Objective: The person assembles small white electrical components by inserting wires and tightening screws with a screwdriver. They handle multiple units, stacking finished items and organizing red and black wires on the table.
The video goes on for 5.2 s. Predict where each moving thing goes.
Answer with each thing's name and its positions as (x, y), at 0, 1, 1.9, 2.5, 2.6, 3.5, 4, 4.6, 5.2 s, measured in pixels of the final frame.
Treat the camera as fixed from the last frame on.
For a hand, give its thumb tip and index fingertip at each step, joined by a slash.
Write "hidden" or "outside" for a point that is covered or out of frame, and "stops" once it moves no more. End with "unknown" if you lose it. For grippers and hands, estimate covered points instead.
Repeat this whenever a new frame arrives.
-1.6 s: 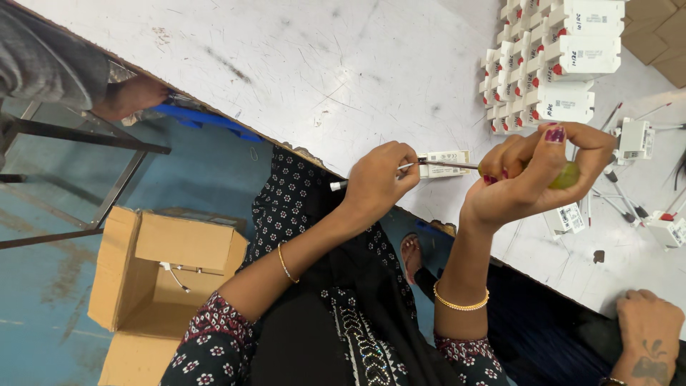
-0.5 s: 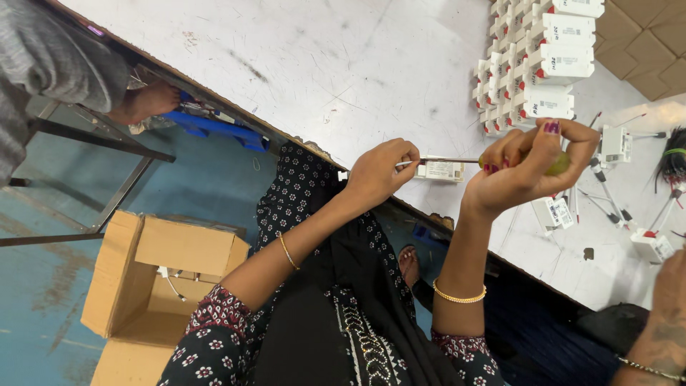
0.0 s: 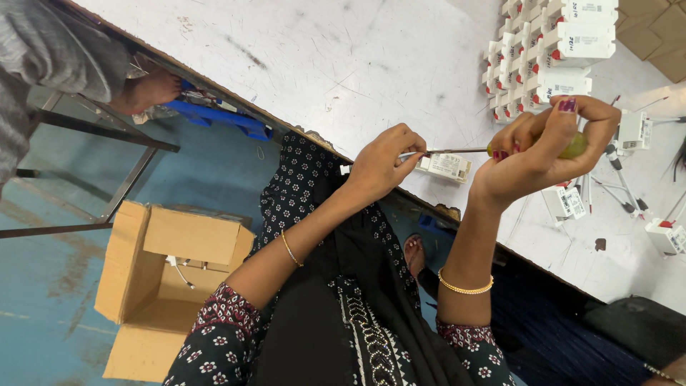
yellow-handled screwdriver: (499, 150) (508, 143) (501, 147) (502, 146) (502, 146) (497, 149) (489, 149) (475, 156) (478, 153)
white cable with connector: (383, 162) (389, 162) (388, 166) (386, 168) (386, 167) (371, 179) hidden hidden (366, 158)
left hand: (421, 157)/(421, 151) (431, 161)/(427, 154) (426, 156)/(428, 149) (426, 158)/(426, 152) (424, 159)/(426, 153) (416, 147)/(414, 142) (412, 145)/(415, 137) (403, 161)/(405, 158) (399, 162)/(408, 153)
right hand: (571, 107)/(562, 114) (581, 102)/(579, 101) (558, 115)/(535, 147) (556, 121)/(538, 148) (558, 122)/(538, 150) (553, 128)/(537, 152) (555, 117)/(526, 147) (521, 120)/(517, 126) (527, 120)/(528, 128)

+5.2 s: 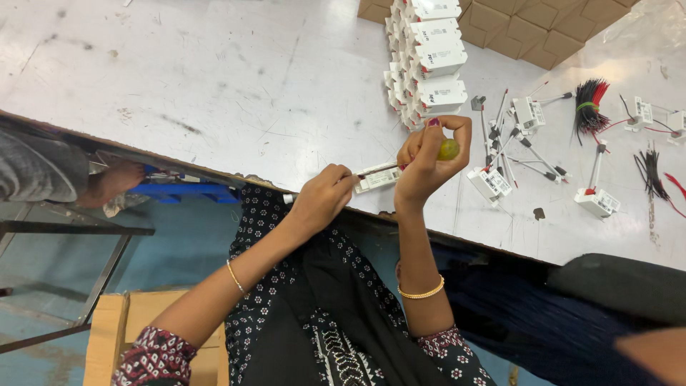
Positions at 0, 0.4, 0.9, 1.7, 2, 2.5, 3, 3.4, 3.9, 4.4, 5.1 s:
yellow-handled screwdriver: (404, 161) (416, 161) (413, 156) (420, 153) (413, 153) (407, 158) (415, 153) (424, 131) (422, 157) (411, 180) (419, 182)
white electrical module: (377, 179) (377, 179) (377, 179) (377, 179) (377, 179) (377, 179) (377, 179) (377, 179) (381, 161) (372, 165) (223, 96)
white cable with connector: (319, 192) (337, 185) (330, 189) hidden hidden hidden (336, 208) (353, 189) (339, 182) (338, 175) (196, 127)
left hand: (350, 188)/(356, 179) (357, 181)/(362, 175) (362, 178)/(356, 176) (366, 177)/(359, 177) (366, 178)/(360, 179) (368, 179)/(361, 180) (367, 176)/(361, 179) (377, 167)/(377, 161) (376, 161)/(375, 150) (339, 166)/(340, 168) (204, 101)/(219, 121)
right hand: (433, 124)/(435, 130) (449, 118)/(448, 129) (445, 112)/(442, 123) (453, 107)/(451, 117) (439, 108)/(438, 119) (425, 116)/(422, 122) (437, 111)/(438, 122) (447, 89)/(452, 120) (405, 168)/(402, 135) (383, 177)/(389, 146) (398, 173)/(402, 154)

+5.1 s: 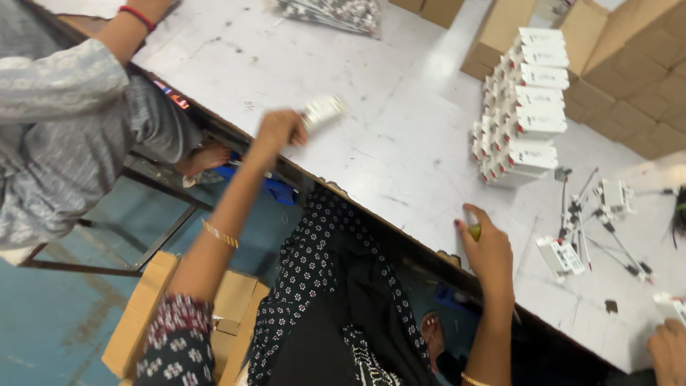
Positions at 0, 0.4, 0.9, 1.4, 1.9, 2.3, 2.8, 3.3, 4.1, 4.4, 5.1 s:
yellow-handled screwdriver: (477, 236) (478, 237) (480, 240) (479, 264) (484, 265) (492, 265) (362, 126) (341, 116) (336, 113) stops
white electrical module: (322, 110) (234, 22) (210, 6) (206, 6) (206, 6) (206, 6) (206, 6) hidden hidden hidden hidden
white cable with connector: (287, 131) (273, 116) (249, 91) (212, 52) (212, 52) (212, 52) (212, 52) hidden hidden hidden hidden
set of three white electrical modules: hidden hidden hidden hidden hidden hidden hidden (507, 69) (500, 65) (501, 64) (534, 70)
left hand: (302, 112)/(307, 131) (229, 15)/(237, 32) (232, 12)/outside (355, 42)/outside (532, 355)/(585, 328) (411, 338)/(451, 303) (356, 135)/(359, 121) (333, 122)/(332, 104) (326, 121)/(326, 106) stops
right hand: (458, 221)/(466, 204) (470, 220)/(477, 213) (479, 227)/(483, 224) (463, 225)/(468, 223) (478, 213)/(471, 211) (492, 214)/(481, 214) (452, 105)/(520, 63) (470, 73)/(510, 51) (459, 82)/(487, 49) (469, 81)/(490, 52) (503, 66)/(545, 42)

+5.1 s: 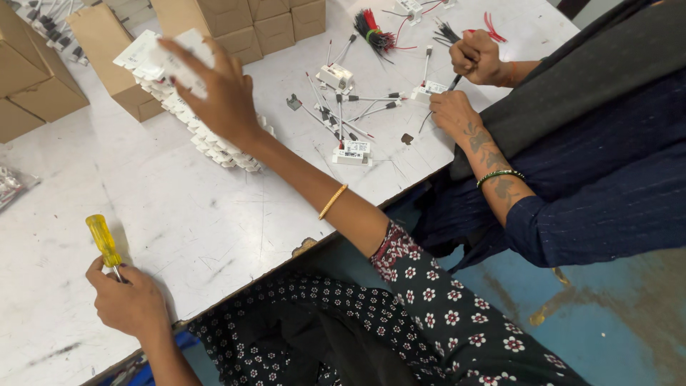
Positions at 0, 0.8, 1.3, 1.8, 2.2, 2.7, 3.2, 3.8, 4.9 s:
yellow-handled screwdriver: (113, 263) (105, 277) (111, 270) (93, 260) (79, 252) (71, 260) stops
set of three white electrical modules: (189, 62) (332, 151) (321, 182) (282, 215) (282, 218) (246, 226) (227, 224) (230, 230) (235, 220)
white electrical module with cable: (353, 153) (353, 153) (353, 153) (353, 153) (353, 153) (353, 153) (358, 146) (361, 69) (335, 116)
white electrical module with cable: (336, 78) (336, 78) (336, 78) (336, 78) (336, 78) (336, 78) (336, 78) (336, 78) (321, 126)
left hand: (124, 271)/(104, 264) (114, 292)/(98, 284) (122, 284)/(102, 271) (92, 282)/(83, 282) (117, 250)/(91, 251) (277, 247)/(210, 203) (271, 219)/(199, 217) (198, 242)/(162, 241) (270, 233)/(236, 209)
right hand: (170, 81)/(163, 40) (349, 130)/(319, 123) (335, 163)/(304, 156) (297, 192)/(261, 193) (293, 192)/(257, 201) (250, 195)/(233, 210) (367, 145)/(373, 119) (361, 80)/(376, 51) (328, 141)/(355, 89)

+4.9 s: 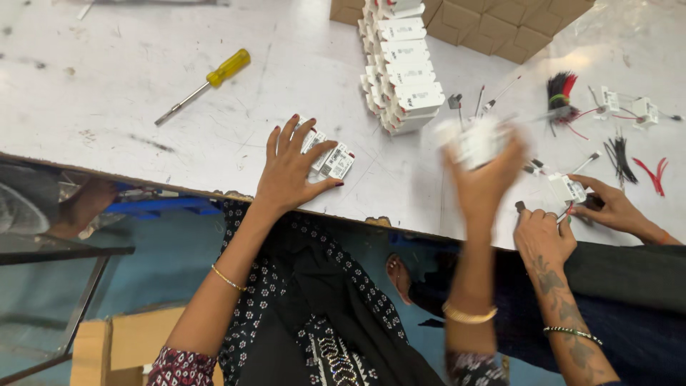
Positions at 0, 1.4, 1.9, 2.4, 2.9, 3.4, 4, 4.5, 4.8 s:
set of three white electrical modules: (322, 150) (308, 148) (300, 146) (307, 150) (324, 146) (314, 142) stops
white electrical module with cable: (485, 142) (389, 179) (367, 172) (374, 181) stops
white electrical module with cable: (456, 137) (357, 161) (346, 158) (358, 166) stops
banded bundle of red and black wires: (561, 98) (561, 98) (561, 98) (582, 83) (600, 71) (341, 229) (323, 237) (320, 235) (268, 146)
small bunch of black wires: hidden hidden hidden hidden hidden hidden (346, 217) (364, 213) (489, 183)
left hand: (340, 183)/(331, 144) (352, 171)/(352, 122) (322, 142)/(311, 130) (306, 135)/(303, 125) (325, 131)/(326, 123) (344, 218)/(353, 213) (335, 233)/(339, 222) (338, 227)/(343, 225) (289, 151)/(286, 147)
right hand: (443, 151)/(504, 130) (368, 196)/(384, 158) (330, 182)/(353, 151) unknown

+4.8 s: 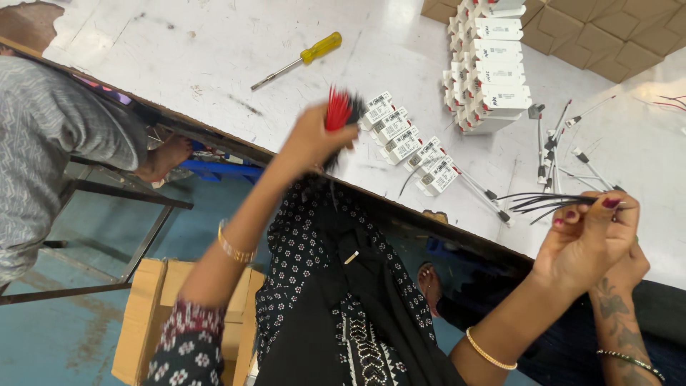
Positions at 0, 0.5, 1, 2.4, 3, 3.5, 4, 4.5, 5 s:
yellow-handled screwdriver: (301, 59) (301, 59) (301, 59) (305, 60) (525, 25) (451, 186) (451, 179) (451, 187) (549, 197)
set of three white electrical modules: (390, 128) (390, 128) (390, 128) (390, 128) (390, 128) (388, 133) (370, 141) stops
banded bundle of red and black wires: (339, 127) (341, 91) stops
small bunch of black wires: (557, 202) (452, 201) (370, 180) (355, 140) (345, 112) (416, 105) (384, 106) (391, 161) (402, 183)
left hand: (356, 136)/(352, 132) (404, 149)/(395, 128) (374, 182)/(374, 195) (357, 143)/(363, 159) (353, 114)/(364, 114) (414, 111)/(410, 111) (381, 112)/(378, 113) (393, 163)/(394, 166) (409, 193)/(408, 189)
right hand: (595, 192)/(593, 200) (469, 188)/(465, 191) (429, 172)/(427, 159) (326, 55)/(306, 27) (548, 38)/(559, 20) (422, 189)/(450, 158) (418, 193)/(426, 153) (424, 200)/(432, 164) (604, 192)/(557, 186)

